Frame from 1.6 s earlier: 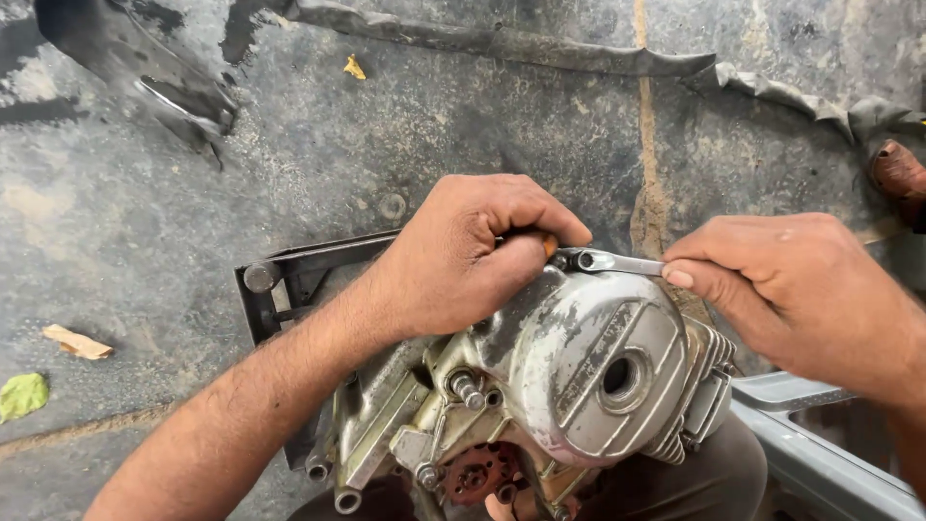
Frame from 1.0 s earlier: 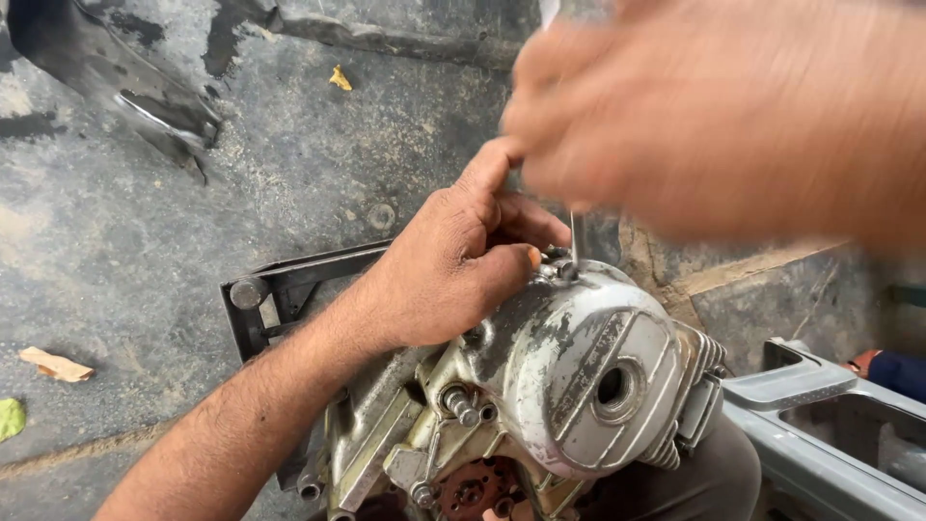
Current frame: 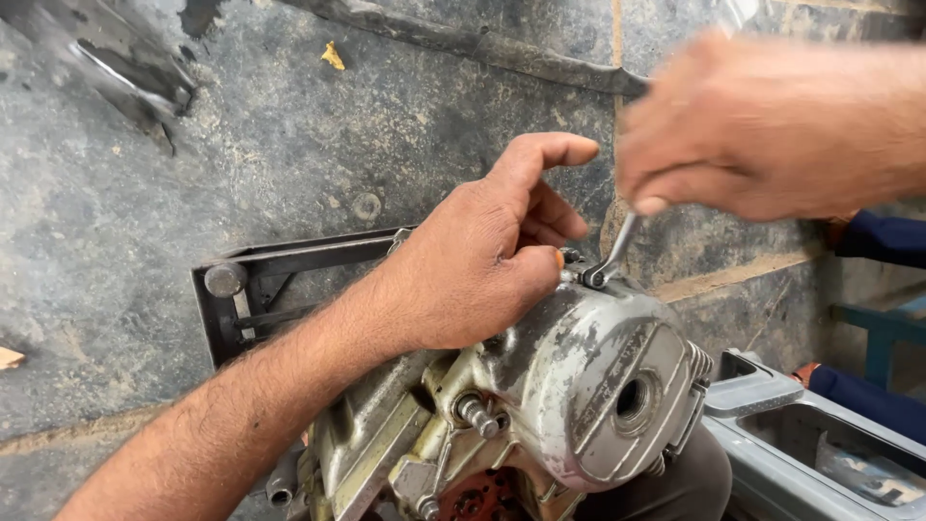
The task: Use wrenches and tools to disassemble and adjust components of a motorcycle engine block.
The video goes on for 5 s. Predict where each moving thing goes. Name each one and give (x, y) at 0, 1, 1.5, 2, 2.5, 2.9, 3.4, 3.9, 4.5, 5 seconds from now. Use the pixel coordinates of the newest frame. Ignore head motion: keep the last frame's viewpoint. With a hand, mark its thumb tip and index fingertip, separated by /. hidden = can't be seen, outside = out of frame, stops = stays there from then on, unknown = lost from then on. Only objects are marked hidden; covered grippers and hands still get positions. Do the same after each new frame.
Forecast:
silver double-ended ring wrench: (628, 232) (810, 299) (731, 263) (723, 254) (720, 250) (726, 248) (708, 232) (728, 233) (775, 248) (766, 278)
left hand: (535, 263)/(582, 155) (584, 297)/(607, 297) (548, 294)/(545, 286) (476, 231)/(477, 224) (544, 272)/(559, 270) (572, 292)/(557, 286) (589, 266)/(574, 259) (502, 457)/(488, 431) outside/(435, 504) (435, 503)/(412, 506)
right hand: (651, 234)/(650, 234) (815, 326)/(794, 329) (737, 280)/(714, 281) (729, 265)/(710, 273) (726, 264)/(709, 270) (731, 265)/(712, 272) (717, 247)/(698, 253) (720, 244)/(711, 252) (770, 263)/(755, 270) (772, 285)/(751, 292)

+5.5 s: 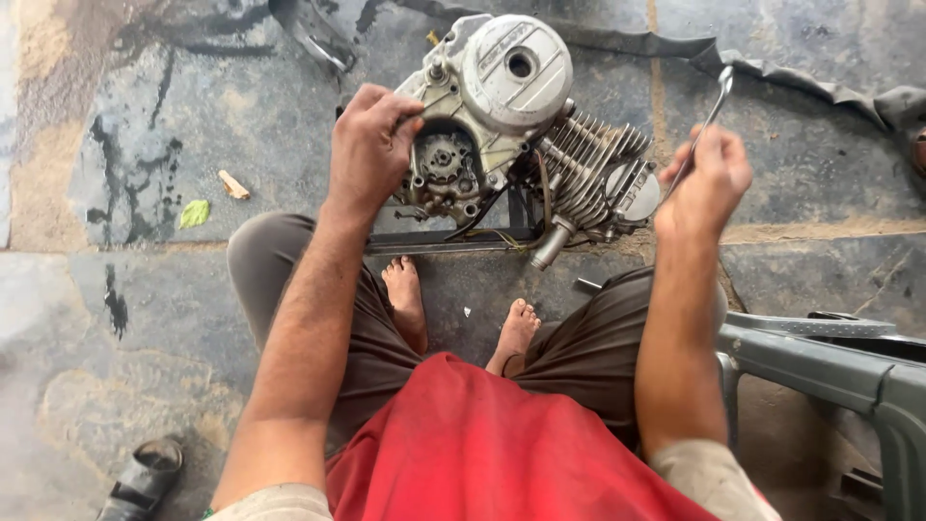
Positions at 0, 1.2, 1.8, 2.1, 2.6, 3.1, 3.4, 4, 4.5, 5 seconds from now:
silver double-ended ring wrench: (700, 137) (655, 188) (624, 195) (500, 269) (463, 248) (541, 166) (585, 79) (519, 155) (461, 173) (468, 166)
left hand: (427, 120)/(409, 103) (423, 116)/(417, 108) (427, 116)/(417, 102) (426, 121)/(414, 95) (425, 123)/(412, 90) (433, 123)/(427, 95) (427, 116)/(398, 95) (432, 114)/(400, 108) (435, 126)/(419, 99) (416, 116)/(404, 97)
right hand: (716, 126)/(700, 132) (670, 163)/(660, 170) (641, 170)/(627, 166) (507, 232)/(499, 234) (475, 213)/(467, 212) (553, 170)/(565, 191) (561, 92)/(565, 106) (495, 186)/(508, 164) (501, 170)/(499, 164) (473, 182)/(501, 170)

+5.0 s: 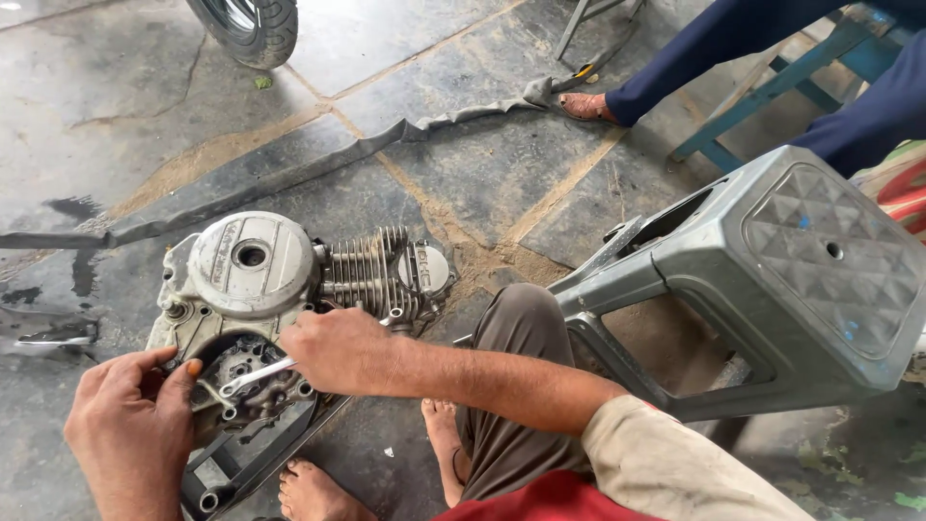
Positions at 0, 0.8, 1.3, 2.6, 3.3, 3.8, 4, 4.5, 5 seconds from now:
silver double-ended ring wrench: (278, 366) (273, 375) (291, 370) (290, 362) (300, 357) (289, 370) (277, 373) stops
right hand: (294, 375)/(311, 345) (311, 359)/(302, 358) (303, 358)/(302, 357) (303, 353)/(320, 346) (297, 366)/(287, 360) (289, 382)/(295, 358) (305, 357)/(304, 352) (305, 360)/(306, 353) (303, 370)/(309, 354)

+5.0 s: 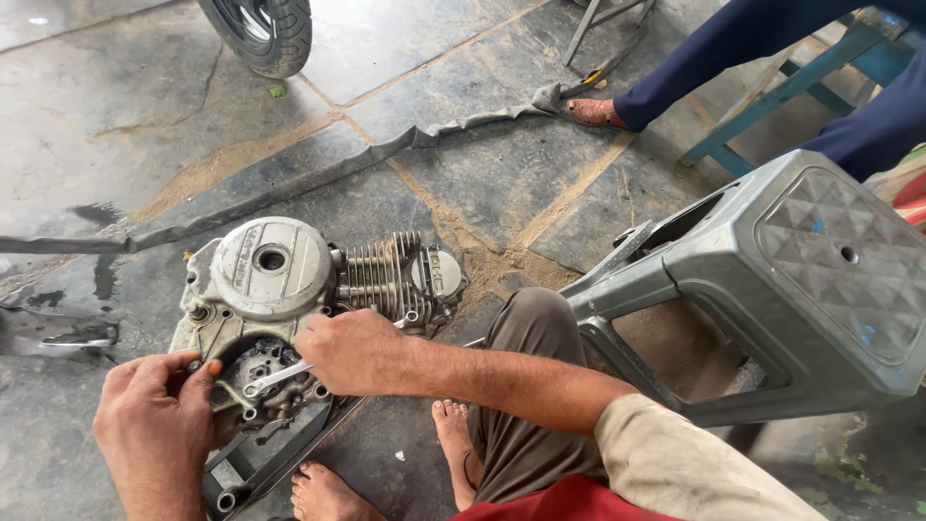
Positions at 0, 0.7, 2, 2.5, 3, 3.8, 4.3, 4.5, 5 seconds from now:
silver double-ended ring wrench: (298, 369) (293, 375) (304, 363) (318, 357) (308, 312) (305, 360) (316, 361) stops
right hand: (319, 367)/(326, 351) (326, 367)/(314, 356) (319, 366)/(337, 350) (315, 376)/(340, 346) (337, 359)/(321, 334) (322, 364)/(333, 345) (320, 370)/(341, 346) (333, 356)/(325, 353) (330, 351)/(324, 352)

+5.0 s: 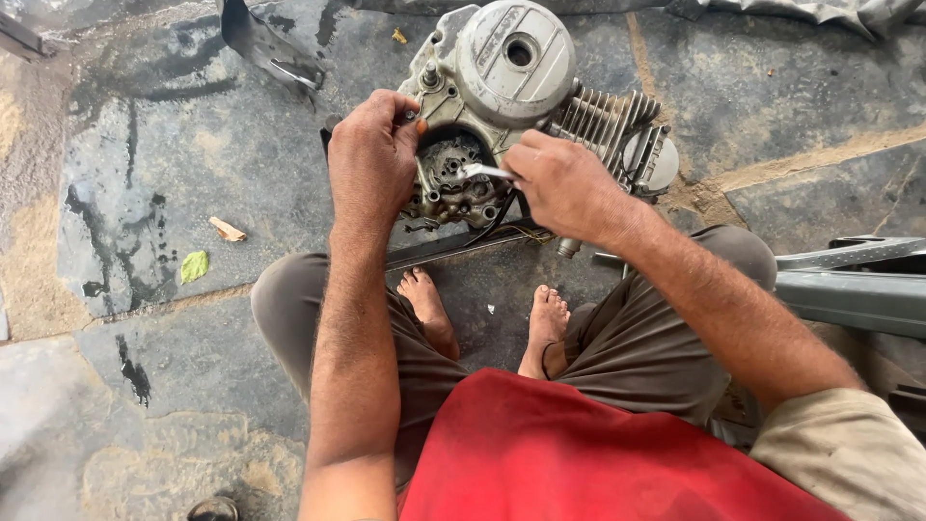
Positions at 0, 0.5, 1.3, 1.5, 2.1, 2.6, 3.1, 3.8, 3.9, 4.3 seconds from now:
silver double-ended ring wrench: (503, 174) (502, 181) (567, 115) (566, 127) (669, 166) (664, 256) (663, 287) hidden hidden hidden
black metal engine stand: (451, 242) (451, 242) (451, 242) (451, 242) (451, 242) (451, 242) (451, 242) (441, 218) stops
small metal bolts: hidden hidden (526, 151) (526, 159) (663, 205) (691, 309) (658, 285) hidden hidden hidden
left hand: (417, 119)/(409, 111) (412, 117)/(407, 112) (443, 121)/(437, 94) (518, 170)/(493, 93) (617, 226)/(600, 120) (465, 250)/(471, 203) (276, 210)/(271, 221) (333, 218)/(347, 220) (341, 216)/(346, 215) (338, 212)/(317, 219)
right hand: (521, 176)/(516, 175) (505, 191)/(523, 181) (528, 153)/(523, 137) (535, 157)/(523, 137) (643, 211)/(627, 200) (678, 307)/(679, 301) (649, 293)/(654, 286) (595, 154)/(584, 152) (604, 153)/(590, 151) (569, 200)/(555, 198)

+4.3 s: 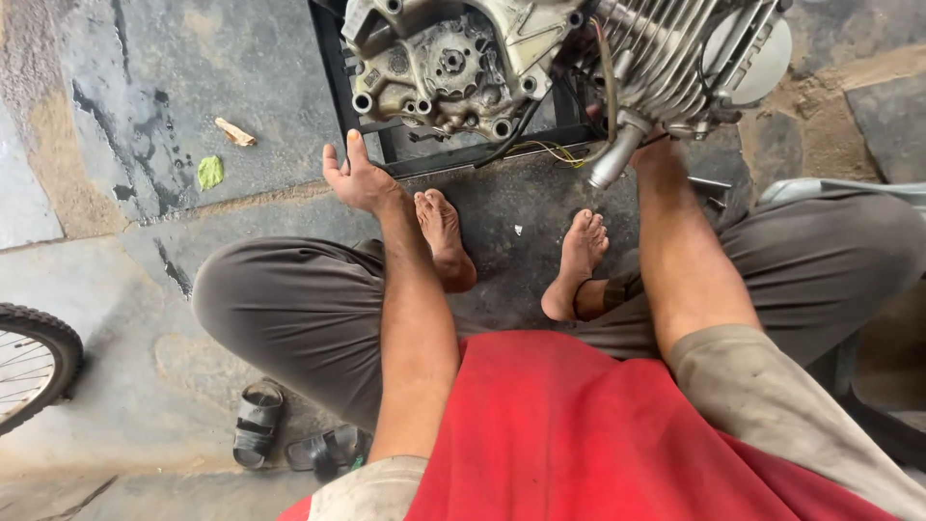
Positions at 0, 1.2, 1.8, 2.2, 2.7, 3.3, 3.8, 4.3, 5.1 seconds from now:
silver double-ended ring wrench: hidden hidden (689, 0) outside outside outside outside outside outside
silver motorcycle engine block: (543, 46) (418, 149) (451, 112) stops
black metal engine stand: (463, 145) (518, 92) (538, 98) stops
left hand: (348, 136)/(328, 141) (212, 98)/(208, 88) outside outside outside outside outside outside outside
right hand: (630, 114)/(612, 110) (566, 147)/(560, 154) (723, 28)/(676, 30) outside/(641, 7) outside outside outside outside outside

